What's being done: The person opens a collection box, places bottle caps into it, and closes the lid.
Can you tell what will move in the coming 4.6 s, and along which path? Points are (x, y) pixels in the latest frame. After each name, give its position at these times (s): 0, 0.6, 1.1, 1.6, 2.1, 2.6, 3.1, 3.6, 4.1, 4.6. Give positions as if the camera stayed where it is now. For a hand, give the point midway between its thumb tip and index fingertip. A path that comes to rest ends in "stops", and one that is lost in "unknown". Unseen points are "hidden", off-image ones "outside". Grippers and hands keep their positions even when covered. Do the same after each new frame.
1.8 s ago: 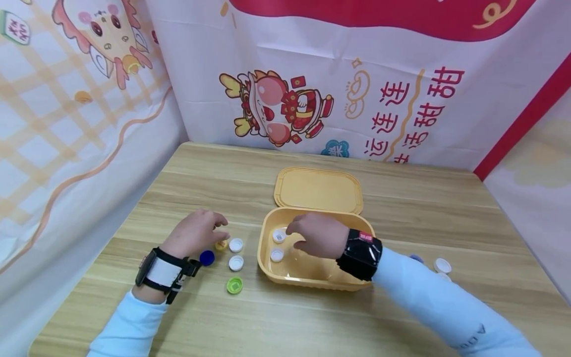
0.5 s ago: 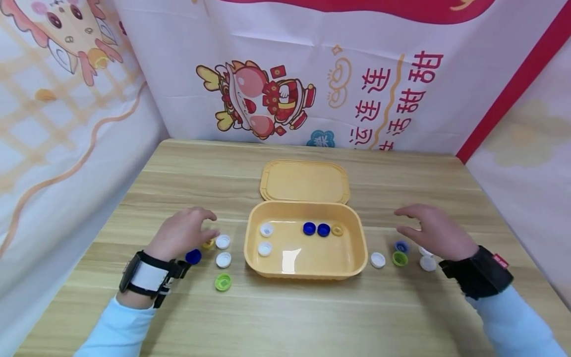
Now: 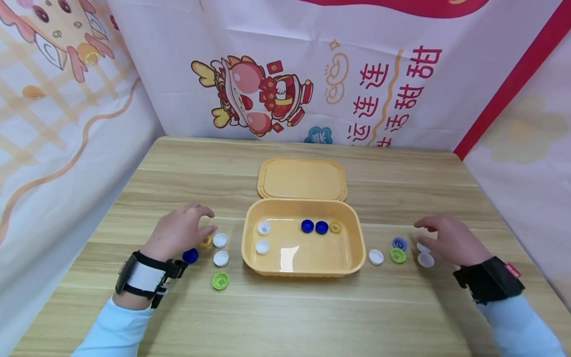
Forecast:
white bottle cap: (423, 247) (424, 243) (425, 239) (396, 215) (327, 216) (280, 236) hidden hidden hidden (266, 264)
right hand: (409, 233) (409, 244) (409, 240) (380, 219) (313, 223) (269, 242) (259, 262) (257, 266) (257, 260) (269, 247)

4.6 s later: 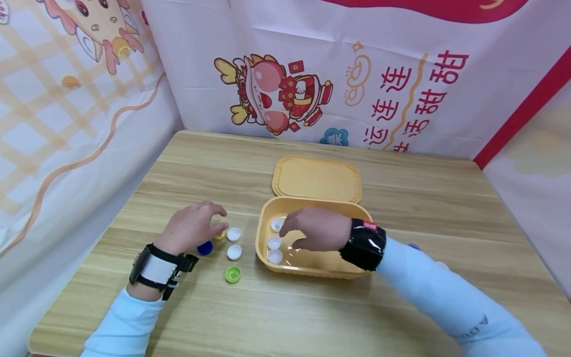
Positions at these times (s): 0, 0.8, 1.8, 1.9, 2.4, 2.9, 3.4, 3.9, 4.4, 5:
white bottle cap: (234, 234) (234, 234) (236, 234) (236, 234) (236, 235) (236, 240) (236, 231) (272, 211) (314, 222) (314, 226)
left hand: (223, 221) (232, 227) (236, 234) (235, 235) (237, 237) (238, 241) (237, 233) (275, 216) (309, 224) (310, 228)
right hand: (282, 242) (352, 225) (393, 228) (393, 229) (392, 230) (396, 235) (398, 237) (402, 235) stops

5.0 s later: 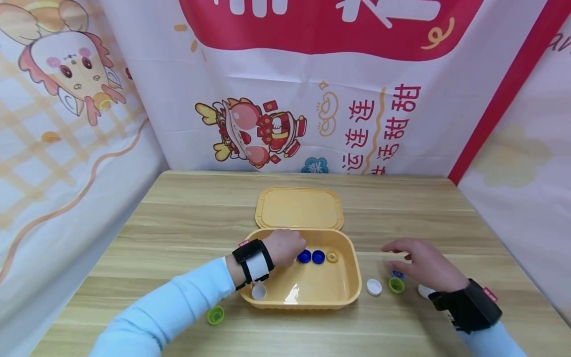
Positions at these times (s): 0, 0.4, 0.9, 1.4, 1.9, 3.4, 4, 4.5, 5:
yellow bottle cap: hidden hidden hidden (203, 274) (203, 274) (204, 270) (210, 258) (242, 240) (298, 242)
left hand: (288, 253) (288, 254) (278, 245) (236, 242) (208, 260) (204, 275) (209, 262) (241, 243) (291, 248)

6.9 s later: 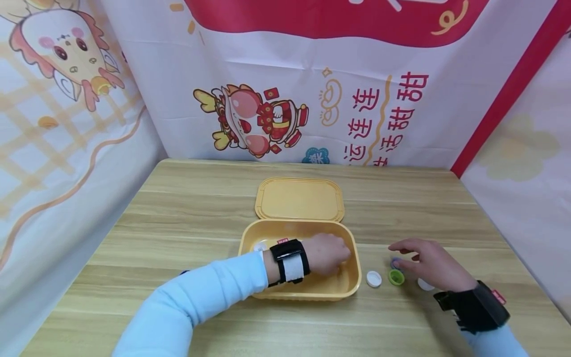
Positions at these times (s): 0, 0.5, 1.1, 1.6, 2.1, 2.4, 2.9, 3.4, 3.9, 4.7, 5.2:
translucent blue bottle cap: (396, 263) (396, 263) (396, 263) (396, 263) (398, 264) (397, 263) (396, 253) (354, 228) (296, 227) (271, 245) (271, 246)
left hand: (331, 263) (306, 244) (241, 224) (207, 236) (203, 246) (204, 247) (202, 249) (199, 255) (199, 260) stops
right hand: (385, 256) (387, 256) (391, 260) (391, 264) (388, 268) (387, 267) (382, 257) (342, 234) (285, 234) (264, 248) (264, 248)

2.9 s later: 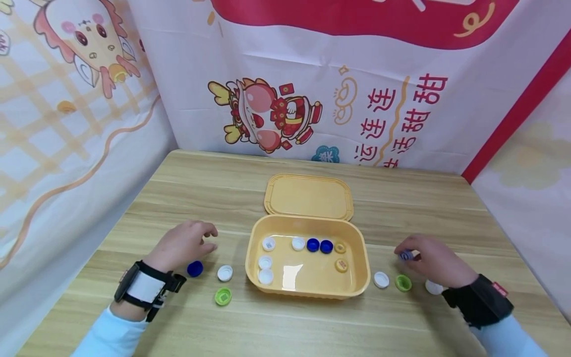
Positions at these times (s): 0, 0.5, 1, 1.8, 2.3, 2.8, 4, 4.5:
translucent blue bottle cap: (407, 256) (367, 228) (308, 224) (281, 241) (280, 242) (284, 244) stops
left hand: (213, 241) (209, 247) (210, 252) (207, 253) (209, 253) (214, 253) (224, 252) (224, 251)
right hand: (392, 259) (353, 234) (297, 231) (274, 243) (273, 243) (279, 234) (400, 242) (417, 270)

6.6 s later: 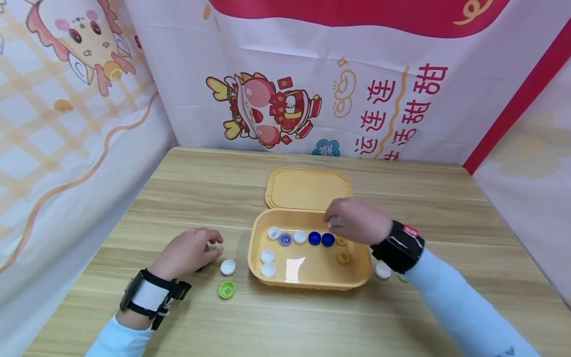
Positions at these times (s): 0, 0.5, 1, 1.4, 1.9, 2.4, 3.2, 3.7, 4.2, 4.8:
white bottle cap: (335, 222) hidden hidden hidden hidden (284, 254) stops
dark blue bottle cap: (200, 268) (200, 268) (200, 268) (200, 268) (200, 268) (200, 268) (200, 268) (198, 259) (200, 256) (243, 227)
left hand: (218, 247) (216, 249) (215, 249) (213, 249) (213, 249) (205, 248) (203, 254) (204, 260) (205, 259) (247, 231)
right hand: (322, 226) (286, 244) (279, 254) (276, 256) (275, 254) (296, 236) (377, 238) (389, 246) (389, 249) (393, 250)

